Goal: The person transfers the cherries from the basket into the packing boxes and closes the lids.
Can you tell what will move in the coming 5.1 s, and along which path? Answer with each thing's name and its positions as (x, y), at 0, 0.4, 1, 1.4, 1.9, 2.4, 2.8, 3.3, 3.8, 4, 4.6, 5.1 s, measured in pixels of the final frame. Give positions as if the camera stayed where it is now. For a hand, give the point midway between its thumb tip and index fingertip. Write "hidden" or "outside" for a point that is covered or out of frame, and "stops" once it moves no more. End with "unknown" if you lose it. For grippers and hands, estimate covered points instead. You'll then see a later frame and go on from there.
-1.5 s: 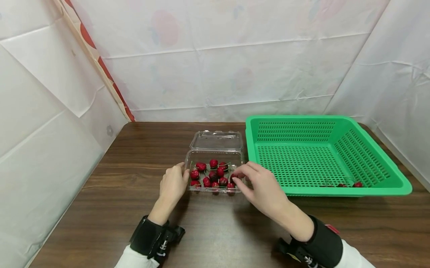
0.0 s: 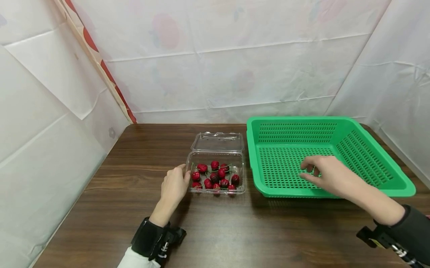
small bunch of red cherries: hidden hidden hidden hidden hidden hidden hidden (326, 176) (311, 160) (302, 161) (271, 165) (240, 170)
right hand: (296, 175) (306, 179) (314, 186) unknown

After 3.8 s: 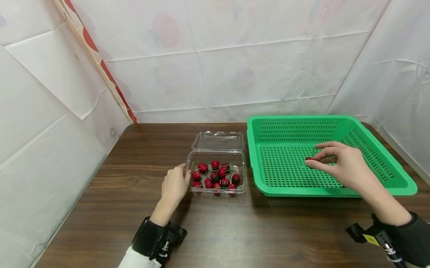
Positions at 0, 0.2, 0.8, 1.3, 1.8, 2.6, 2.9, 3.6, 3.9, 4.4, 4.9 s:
small bunch of red cherries: (312, 159) (303, 160) (271, 164) (241, 169) (217, 175) (207, 177) stops
right hand: (306, 166) (298, 166) (265, 171) (232, 176) (207, 180) (198, 181) (199, 181) (200, 178) (200, 177) (202, 179) (215, 186)

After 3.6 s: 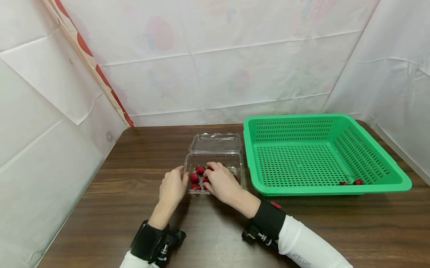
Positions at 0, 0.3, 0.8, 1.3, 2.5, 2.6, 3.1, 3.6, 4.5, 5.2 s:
clear plastic clamshell box: (214, 167) (214, 167) (214, 167) (213, 167) (213, 173) (213, 174) (214, 179) (213, 191) (212, 194) (210, 189)
left hand: (179, 171) (180, 171) (179, 171) (179, 171) (180, 179) (179, 181) (182, 191) (171, 173) stops
right hand: (198, 180) (198, 179) (201, 181) (213, 188) (227, 199) (228, 200) (231, 206) (235, 218) (235, 223) (235, 218)

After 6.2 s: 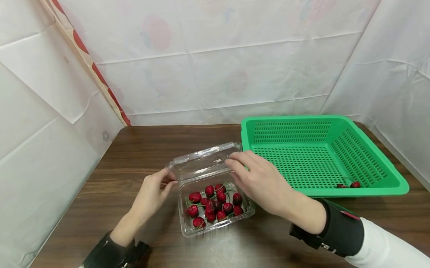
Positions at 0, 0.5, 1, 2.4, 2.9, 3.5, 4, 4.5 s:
left hand: (169, 184) (169, 185) (167, 190) (170, 195) (171, 197) unknown
right hand: (222, 170) (226, 167) (230, 184) (231, 212) (232, 218) (240, 227) (241, 214) unknown

